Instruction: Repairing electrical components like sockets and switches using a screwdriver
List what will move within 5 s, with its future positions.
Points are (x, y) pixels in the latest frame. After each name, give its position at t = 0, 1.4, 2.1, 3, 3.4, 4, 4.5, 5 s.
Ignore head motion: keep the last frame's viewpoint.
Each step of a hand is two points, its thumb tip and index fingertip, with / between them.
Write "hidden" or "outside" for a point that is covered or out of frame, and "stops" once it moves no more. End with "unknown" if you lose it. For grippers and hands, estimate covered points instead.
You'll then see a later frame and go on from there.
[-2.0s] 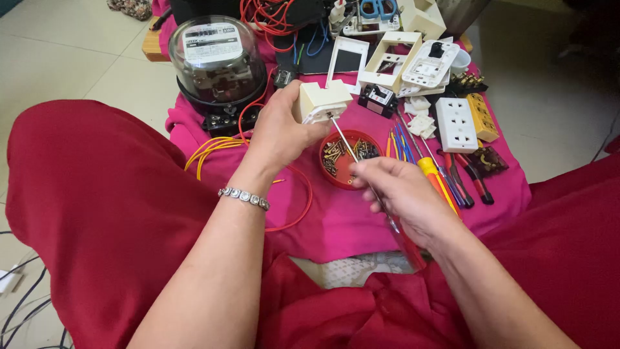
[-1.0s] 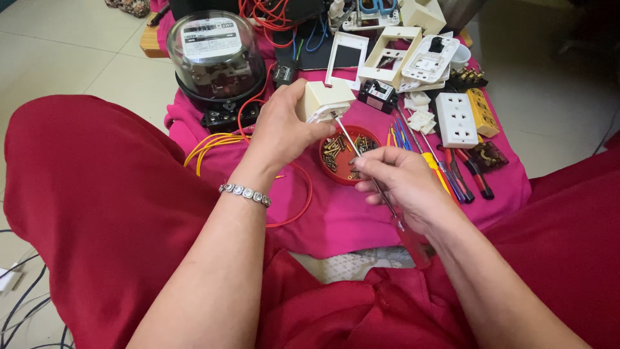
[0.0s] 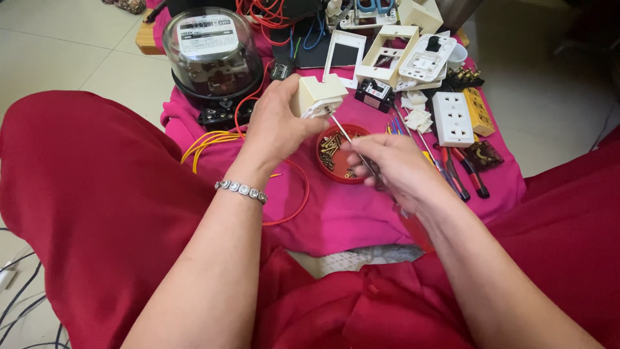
cream plastic mounting box: (317, 90) (320, 95) (324, 97) (332, 109) stops
white switch cover plate: (322, 108) (325, 112) (329, 114) (337, 126) stops
long red-handled screwdriver: (382, 184) (378, 167) (382, 169) (381, 189) (381, 189) (379, 190) stops
left hand: (330, 128)/(311, 101) (335, 130)/(312, 108) (334, 133)/(318, 110) (334, 143)/(328, 116) (330, 141)/(323, 115) (332, 142)/(322, 117) stops
right hand: (352, 142)/(348, 147) (344, 135)/(346, 130) (341, 138)/(345, 132) (341, 135)/(347, 136) (342, 128)/(344, 136) (343, 125)/(346, 134) (340, 131)/(347, 132) (339, 130)/(347, 130)

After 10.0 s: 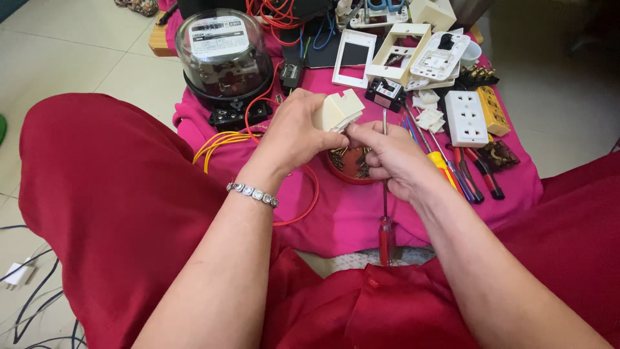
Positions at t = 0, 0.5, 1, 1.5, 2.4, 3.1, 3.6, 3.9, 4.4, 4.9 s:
cream plastic mounting box: (337, 107) (337, 108) (311, 93) (273, 101) (309, 111) (305, 103) (323, 105) (337, 111) (380, 151) (334, 106)
white switch cover plate: (344, 122) (343, 123) (319, 102) (283, 88) (354, 78) (459, 101) (439, 105) (420, 112) stops
long red-handled screwdriver: (385, 190) (385, 192) (394, 194) (394, 156) (409, 173) (498, 171) (485, 171) (483, 165) (407, 165) (326, 165)
left hand: (345, 145)/(333, 120) (346, 145)/(333, 119) (336, 108)/(315, 88) (273, 67)/(272, 70) (289, 63)/(291, 86) (280, 85)/(290, 88) (298, 93)/(310, 93) (314, 97)/(321, 89) (364, 112)/(379, 127) (314, 82)/(322, 98)
right hand: (349, 131)/(353, 135) (350, 132)/(353, 136) (363, 134)/(368, 135) (356, 131)/(363, 141) (384, 100)/(390, 105) (481, 110)/(478, 118) (455, 124)/(467, 127) (449, 119)/(474, 118) (448, 68)/(398, 88) (383, 72)/(355, 107)

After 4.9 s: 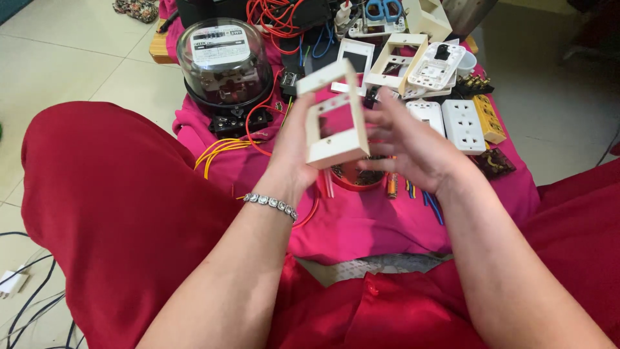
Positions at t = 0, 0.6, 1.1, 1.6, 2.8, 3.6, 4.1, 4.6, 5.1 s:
cream plastic mounting box: (334, 114) (461, 84) (477, 105) stops
long red-handled screwdriver: (325, 173) (305, 127) (308, 131) (313, 132) (390, 119) (388, 126) (409, 127) (420, 133) (386, 112)
small black breaker with wires: (289, 82) (289, 82) (289, 82) (289, 82) (289, 82) (298, 73) (385, 71) (411, 108) (368, 115)
short yellow wire: hidden hidden hidden hidden hidden hidden (417, 58) (452, 90) (384, 76)
left hand: (314, 90)/(322, 106) (310, 95)/(315, 104) (317, 102)/(320, 109) (316, 106)/(318, 111) (309, 126)/(298, 113) (278, 106)/(288, 110) (317, 95)/(333, 79) (351, 139)/(356, 131) (362, 138)/(352, 120)
right hand: (383, 83)/(355, 115) (466, 92)/(465, 93) (463, 108)/(469, 125) (486, 102)/(518, 112) (385, 132)/(385, 123) (381, 131)/(380, 128) (410, 95)/(399, 118) (433, 88)/(415, 104) (373, 105)/(377, 113)

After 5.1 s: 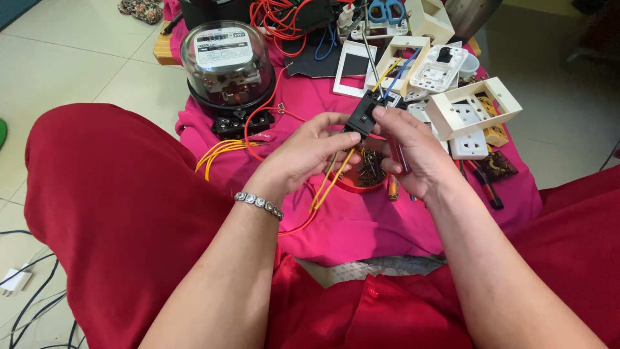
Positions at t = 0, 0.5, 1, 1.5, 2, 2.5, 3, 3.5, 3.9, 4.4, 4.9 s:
long red-handled screwdriver: (387, 111) (380, 115) (402, 166) (404, 168) (387, 176) (385, 173) (384, 176) (380, 177) (379, 179) (383, 182) (388, 180)
small black breaker with wires: (368, 114) (347, 111) (321, 110) (329, 111) (325, 114) (329, 121) stops
short yellow wire: (385, 75) (365, 66) (334, 69) (357, 74) (358, 85) (358, 93) stops
left hand: (362, 137)/(353, 119) (354, 116)/(342, 109) (328, 112)/(313, 101) (340, 128)/(330, 101) (336, 132)/(330, 102) (328, 140)/(329, 111) (323, 138)/(325, 108) (324, 146)/(327, 107) stops
right hand: (374, 105)/(377, 113) (373, 113)/(374, 115) (408, 181)/(405, 167) (412, 180)/(406, 168) (407, 181)/(384, 175) (407, 187)/(387, 175) (407, 185)/(383, 174) (400, 189)/(380, 174) (393, 190)/(375, 177) (393, 187)/(384, 174) (398, 193)/(390, 176)

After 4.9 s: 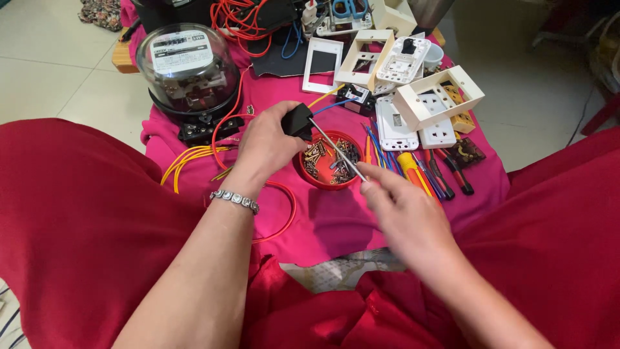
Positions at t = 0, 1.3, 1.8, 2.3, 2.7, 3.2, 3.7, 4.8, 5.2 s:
long red-handled screwdriver: (361, 176) (358, 199) (360, 203) (360, 206) (363, 209) (368, 211) (377, 148) (415, 157) (412, 156)
small black breaker with wires: (297, 121) (300, 127) (304, 131) (306, 134) (307, 136) (308, 137) (312, 151) (302, 126) (300, 107)
short yellow wire: (326, 94) (329, 105) (334, 109) (336, 114) (337, 118) (339, 121) (345, 147) (393, 165) (384, 169)
left hand: (299, 147)/(299, 109) (304, 152)/(306, 116) (302, 157)/(308, 120) (300, 158)/(310, 121) (299, 159)/(312, 122) (303, 163)/(315, 124) (295, 170)/(319, 137) (299, 149)/(307, 106) (303, 129)/(295, 86)
right hand: (370, 188)/(363, 172) (352, 197)/(345, 207) (351, 187)/(343, 199) (345, 185)/(345, 195) (346, 182)/(342, 189) (343, 188)/(348, 192) (361, 154)/(359, 144) (398, 172)/(400, 170) (392, 166)/(400, 168)

